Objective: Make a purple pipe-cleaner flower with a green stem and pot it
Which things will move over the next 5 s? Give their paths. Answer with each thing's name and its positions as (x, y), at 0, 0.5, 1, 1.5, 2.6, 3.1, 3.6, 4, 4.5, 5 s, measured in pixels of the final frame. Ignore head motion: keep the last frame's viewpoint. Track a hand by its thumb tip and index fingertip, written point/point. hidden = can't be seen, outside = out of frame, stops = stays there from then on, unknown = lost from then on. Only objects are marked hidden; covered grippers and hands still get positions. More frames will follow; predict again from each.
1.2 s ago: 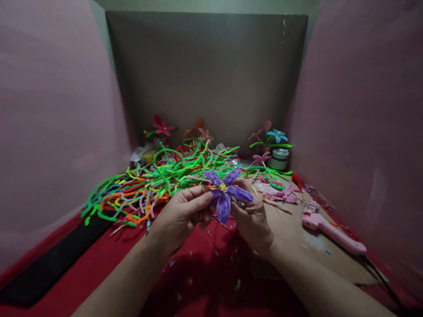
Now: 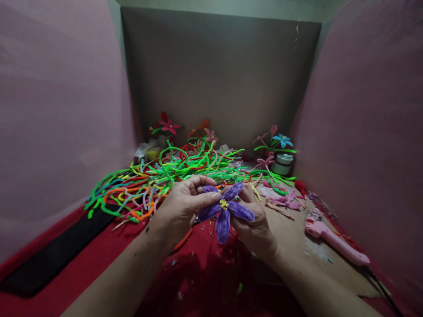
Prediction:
purple pipe-cleaner flower: (224, 204) (224, 204) (220, 208) (224, 207) (231, 195) (244, 179) (242, 179) (236, 179) (236, 180) (235, 184)
left hand: (223, 195)/(214, 184) (205, 171)/(202, 173) (230, 176)/(227, 176) (235, 181)/(230, 184) (221, 173)/(211, 189) (221, 168)/(217, 180) (234, 197)/(234, 195) (233, 190)/(233, 198) (230, 195)/(230, 193) (231, 202)/(229, 207)
right hand: (224, 207)/(222, 216) (226, 205)/(227, 213) (223, 209)/(219, 214) (225, 208)/(220, 207) (228, 201)/(225, 201) (236, 189)/(235, 186) (237, 186)/(235, 179) (232, 190)/(228, 185) (233, 192)/(229, 190) (230, 190)/(224, 188)

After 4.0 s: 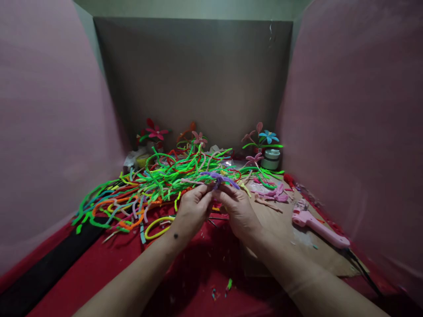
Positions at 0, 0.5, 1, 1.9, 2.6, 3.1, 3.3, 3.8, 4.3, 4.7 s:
left hand: (217, 191)/(217, 198) (214, 196)/(214, 194) (216, 203)/(215, 208) (215, 192)/(217, 202) (214, 195)/(208, 208) (213, 197)/(214, 201) (217, 201)/(214, 208) (209, 195)/(211, 202) (214, 196)/(214, 206) (210, 200)/(213, 201)
right hand: (213, 192)/(210, 187) (216, 193)/(213, 191) (214, 191)/(209, 189) (216, 191)/(213, 196) (208, 197)/(207, 193) (215, 192)/(213, 201) (216, 191)/(212, 189) (213, 193)/(210, 195) (216, 192)/(214, 194) (213, 195)/(212, 192)

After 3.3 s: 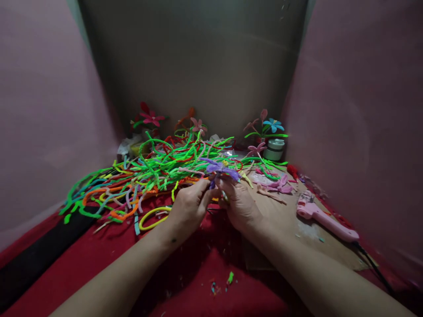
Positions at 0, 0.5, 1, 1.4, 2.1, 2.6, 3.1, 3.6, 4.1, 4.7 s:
left hand: (218, 190)/(214, 198) (209, 184)/(211, 192) (215, 185)/(214, 197) (210, 190)/(213, 190) (215, 186)/(215, 194) (213, 192)/(215, 199) (214, 184)/(213, 191) (215, 193)/(214, 196) (213, 185)/(212, 193) (211, 194)/(213, 201)
right hand: (217, 180)/(212, 178) (214, 182)/(210, 184) (217, 181)/(215, 183) (213, 184)/(212, 181) (214, 181)/(208, 181) (212, 185)/(210, 180) (213, 182)/(207, 184) (215, 182)/(214, 178) (212, 184)/(204, 180) (214, 183)/(204, 182)

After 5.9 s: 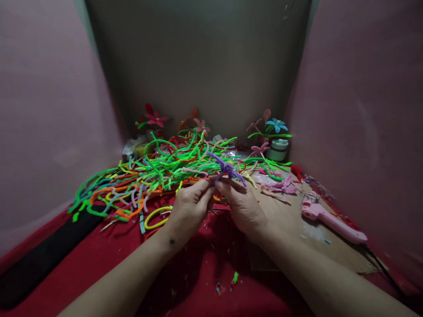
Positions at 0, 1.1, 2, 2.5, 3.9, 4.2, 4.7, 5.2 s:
purple pipe-cleaner flower: (227, 169) (226, 172) (220, 176) (218, 177) (227, 170) (232, 160) (226, 168) (223, 163)
left hand: (217, 188)/(217, 197) (208, 175)/(211, 183) (209, 198)/(207, 201) (203, 199)/(198, 204) (202, 169)/(206, 180) (225, 191)/(222, 181) (214, 188)/(219, 193) (216, 183)/(214, 188)

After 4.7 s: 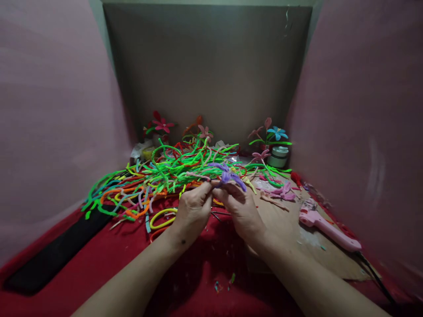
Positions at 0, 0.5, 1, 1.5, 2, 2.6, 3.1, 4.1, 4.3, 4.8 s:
right hand: (217, 188)/(212, 181) (219, 187)/(214, 186) (220, 187)/(214, 186) (215, 191)/(209, 191) (220, 189)/(218, 190) (217, 189)/(211, 190) (219, 188)/(218, 185) (219, 189)/(213, 189) stops

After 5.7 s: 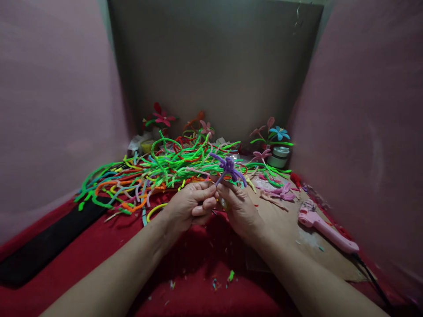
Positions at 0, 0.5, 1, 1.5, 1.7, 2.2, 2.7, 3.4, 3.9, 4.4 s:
purple pipe-cleaner flower: (228, 166) (232, 173) (230, 171) (228, 168) (232, 169) (239, 163) (237, 153) (244, 164) (239, 165) (239, 167)
left hand: (219, 187)/(220, 192) (219, 190)/(222, 194) (224, 191)/(222, 201) (224, 191)/(223, 195) (222, 191)/(221, 200) (226, 184)/(228, 187) (229, 174)/(229, 176) (231, 185)/(230, 184) (227, 184)/(229, 192) (225, 186)/(226, 192)
right hand: (219, 187)/(214, 191) (220, 186)/(215, 183) (223, 184)/(216, 189) (222, 183)/(211, 184) (224, 182)/(210, 185) (226, 174)/(222, 185) (228, 172)/(221, 174) (232, 179)/(228, 181) (229, 182)/(221, 184) (226, 182)/(218, 181)

